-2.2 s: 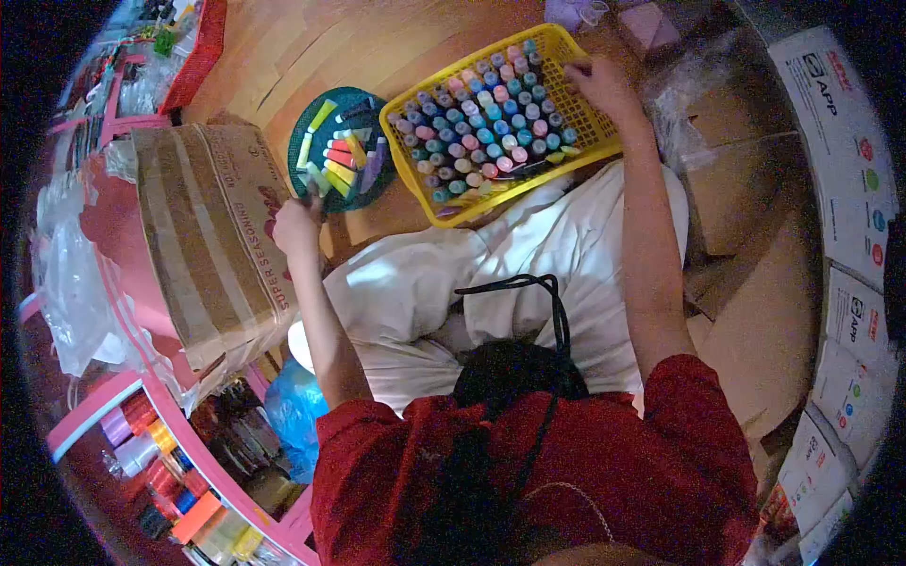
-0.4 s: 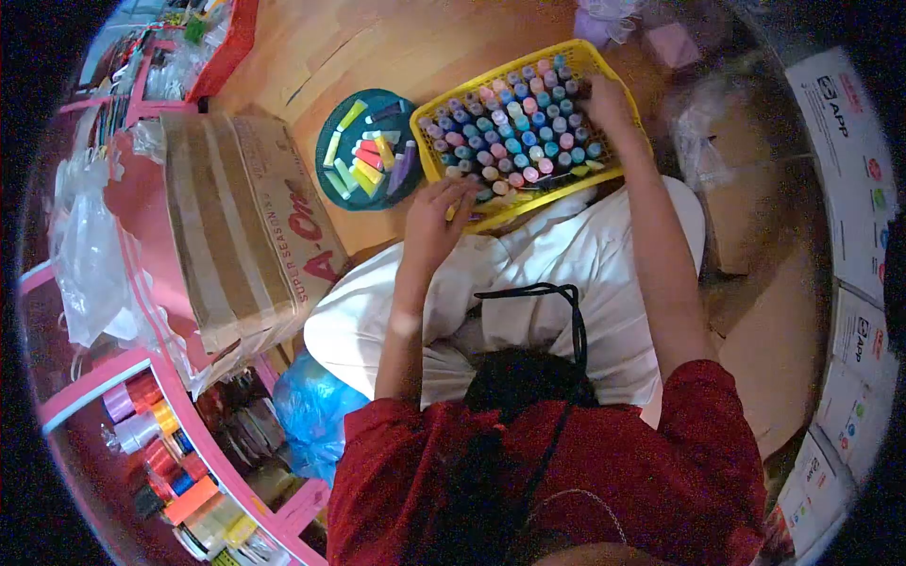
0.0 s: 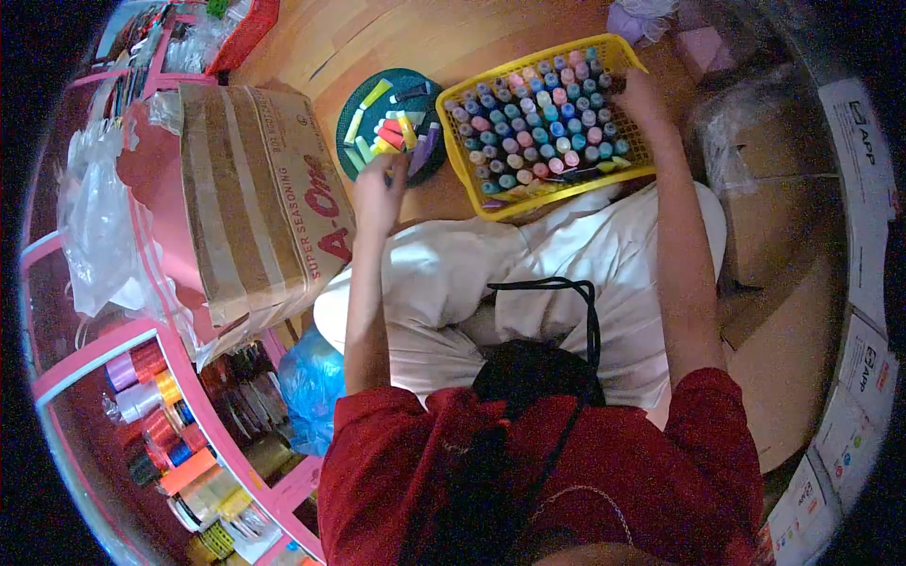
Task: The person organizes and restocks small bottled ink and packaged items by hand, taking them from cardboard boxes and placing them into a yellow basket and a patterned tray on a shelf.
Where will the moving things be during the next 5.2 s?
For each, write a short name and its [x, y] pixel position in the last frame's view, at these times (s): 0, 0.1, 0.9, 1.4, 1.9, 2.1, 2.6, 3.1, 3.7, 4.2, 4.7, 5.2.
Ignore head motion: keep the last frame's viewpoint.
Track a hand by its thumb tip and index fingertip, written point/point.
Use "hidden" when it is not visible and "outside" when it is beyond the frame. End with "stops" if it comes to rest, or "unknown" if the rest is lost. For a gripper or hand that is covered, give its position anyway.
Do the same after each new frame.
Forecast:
lilac paint tube: hidden hidden [403, 220] [587, 278] [645, 159] [642, 155] [636, 157] [627, 170] stops
left hand: [407, 164]/[404, 161] [401, 156]/[395, 156] [376, 235]/[367, 215] [519, 270]/[518, 247] [458, 221]/[455, 224] [457, 217]/[454, 222] [456, 215]/[454, 217] [477, 210]/[474, 218] [480, 210]/[474, 215] [459, 193]/[456, 195] [407, 138]/[394, 139] [407, 145]/[409, 142]
right hand: [611, 96]/[614, 77] [611, 99]/[616, 78] [655, 153]/[656, 132] [595, 285]/[592, 263] [649, 158]/[652, 145] [643, 160]/[647, 146] [641, 169]/[643, 149] [683, 118]/[692, 110] [671, 133]/[680, 124] [664, 146]/[674, 136] [676, 128]/[688, 126] [660, 134]/[660, 119]

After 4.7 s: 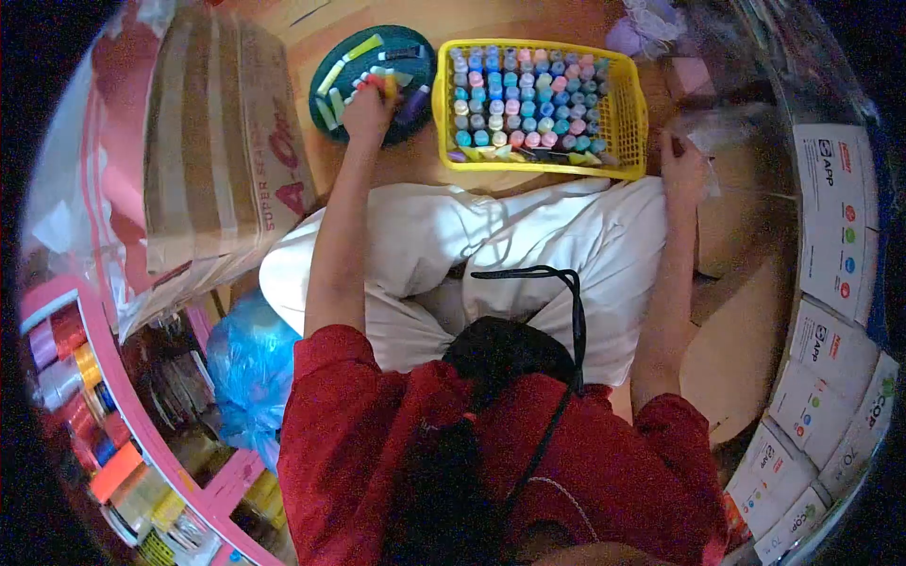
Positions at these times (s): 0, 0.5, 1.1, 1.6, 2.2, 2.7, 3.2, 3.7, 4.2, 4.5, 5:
yellow paint tube: [389, 88] [416, 68] [644, 112] [604, 108] stops
purple paint tube: [413, 103] [413, 103] [413, 103] [413, 103] [413, 103] [415, 97] [504, 84] [635, 123] [607, 126] [599, 122] [598, 122]
left hand: [393, 94]/[376, 95] [415, 92]/[412, 91] [577, 128]/[575, 132] [493, 138]/[498, 148] [475, 127]/[480, 135] [412, 106]/[398, 98] [511, 94]/[499, 107] [608, 100]/[592, 118] [553, 104]/[556, 115] [561, 106]/[565, 115] [546, 113]/[553, 103]
right hand: [663, 131]/[669, 133] [659, 131]/[659, 119] [632, 122]/[642, 110] [606, 118]/[610, 108] [605, 122]/[612, 108] [634, 106]/[639, 106] [639, 119]/[647, 101] [632, 133]/[636, 111] [616, 131]/[616, 116] [611, 125]/[606, 117] [607, 121]/[603, 118]

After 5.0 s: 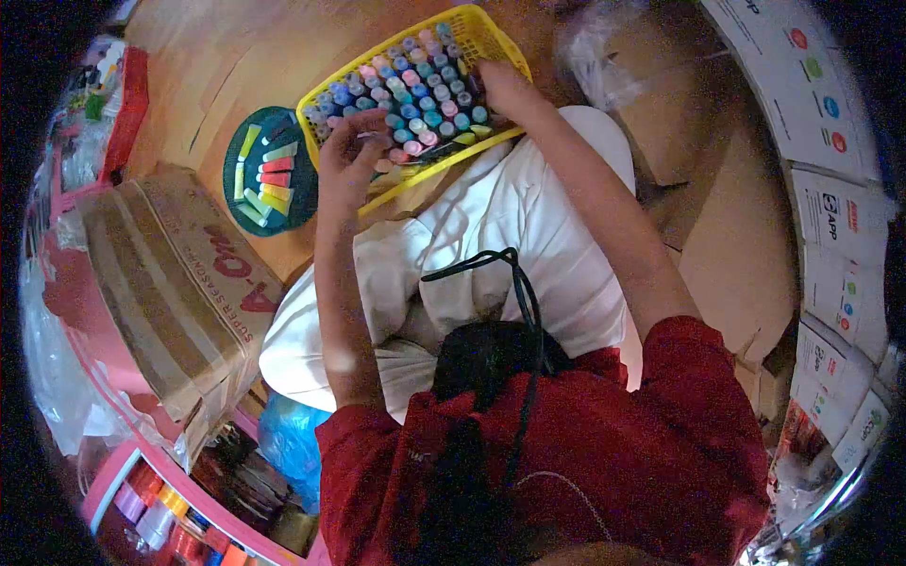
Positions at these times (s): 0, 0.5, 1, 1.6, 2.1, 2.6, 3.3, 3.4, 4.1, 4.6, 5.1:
gray-green paint tube: [282, 153] [282, 153] [285, 151] [260, 131] [452, 67] [491, 91] [486, 97] stops
left hand: [380, 132]/[385, 115] [325, 164]/[327, 145] [280, 159]/[276, 147] [269, 136]/[253, 129] [446, 88]/[433, 67] [413, 109]/[402, 92] [398, 121]/[384, 103] [391, 122]/[379, 104] [370, 123]/[367, 112] [265, 186]/[261, 171] [263, 178]/[260, 178]
right hand: [481, 80]/[478, 78] [484, 97]/[490, 71] [487, 64]/[505, 47] [490, 46]/[492, 34] [464, 82]/[458, 57] [505, 98]/[492, 78] [502, 103]/[492, 82] [501, 102]/[493, 83] [502, 103]/[501, 91] [508, 91]/[506, 75] [520, 47]/[518, 37]

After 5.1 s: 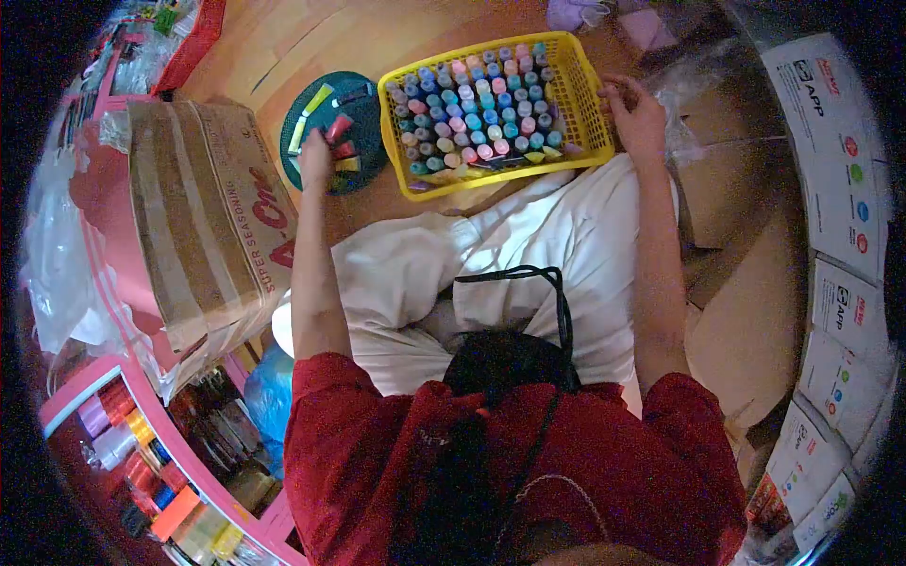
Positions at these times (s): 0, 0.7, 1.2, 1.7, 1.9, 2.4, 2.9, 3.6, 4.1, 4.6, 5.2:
red paint tube: [337, 129] [599, 103] [563, 64] [556, 55] [557, 55] [556, 54] [554, 54] [551, 49] [551, 49] hidden hidden
coral red paint tube: [343, 149] [343, 149] [343, 149] [343, 149] [343, 149] [343, 149] [343, 149] [343, 149] [333, 105] [589, 39] [579, 64]
left hand: [323, 138]/[320, 137] [458, 203]/[456, 186] [428, 206]/[436, 195] [418, 210]/[423, 200] [419, 209]/[423, 199] [419, 207]/[424, 198] [416, 208]/[419, 198] [325, 136]/[329, 125] [339, 116]/[336, 106] [570, 50]/[569, 26] [555, 32]/[553, 21]
right hand: [606, 88]/[606, 77] [587, 116]/[592, 98] [574, 66]/[566, 58] [570, 56]/[557, 52] [566, 54]/[556, 48] [568, 56]/[560, 50] [566, 55]/[561, 46] [580, 62]/[593, 50] [624, 36]/[627, 27] [585, 53]/[586, 36] [583, 56]/[595, 59]

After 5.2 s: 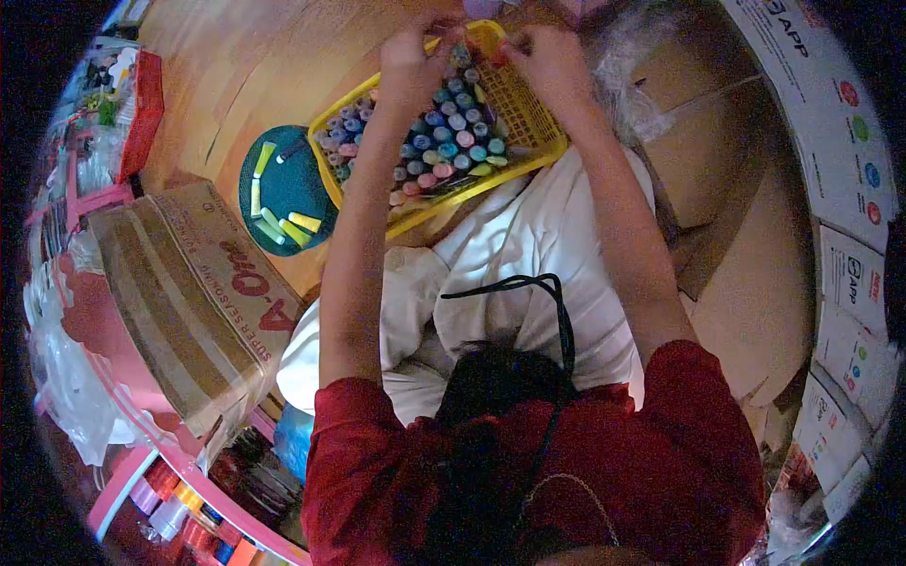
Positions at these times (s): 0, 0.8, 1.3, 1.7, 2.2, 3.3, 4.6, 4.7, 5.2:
coral red paint tube: [500, 55] [477, 55] [478, 56] [476, 56] [476, 58] [479, 58] [453, 61] hidden hidden
black paint tube: [292, 149] [292, 149] [292, 149] [292, 149] [292, 149] [292, 149] [295, 111] [370, 67] [493, 9]
left hand: [458, 31]/[454, 17] [424, 42]/[424, 34] [421, 46]/[424, 42] [422, 47]/[427, 41] [423, 47]/[428, 41] [423, 47]/[425, 42] [293, 136]/[286, 122] [350, 103]/[343, 82] [469, 35]/[465, 13]
right hand: [502, 45]/[519, 43] [482, 57]/[497, 57] [487, 64]/[497, 53] [483, 66]/[488, 52] [476, 61]/[494, 59] [487, 66]/[509, 61] [465, 35]/[462, 17] [440, 52]/[435, 31] outside/[534, 6]

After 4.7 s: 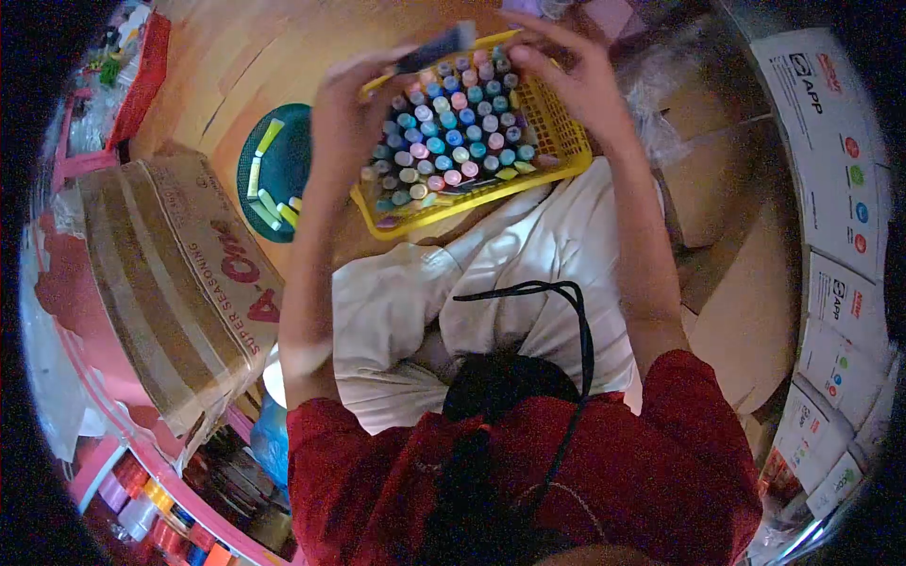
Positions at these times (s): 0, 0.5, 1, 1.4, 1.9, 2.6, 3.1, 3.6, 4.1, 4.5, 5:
black paint tube: [432, 50] [565, 21] [544, 43] [531, 53] [529, 55] [527, 54] [528, 52] [530, 52] [535, 61] [535, 84] [524, 67]
left hand: [405, 81]/[399, 59] [532, 40]/[531, 18] [510, 21]/[515, 16] [505, 23]/[502, 20] [508, 26]/[506, 21] [501, 23]/[496, 19] [511, 28]/[502, 23] [510, 28]/[502, 26] [503, 23]/[506, 15] [504, 30]/[507, 25] [501, 39]/[507, 33]
right hand: [515, 50]/[509, 29] [595, 17]/[597, 27] [556, 40]/[581, 46] [554, 47]/[555, 46] [536, 46]/[548, 43] [530, 53]/[544, 47] [528, 53]/[540, 41] [530, 51]/[545, 43] [534, 50]/[546, 42] [549, 60]/[562, 55] [516, 67]/[533, 61]

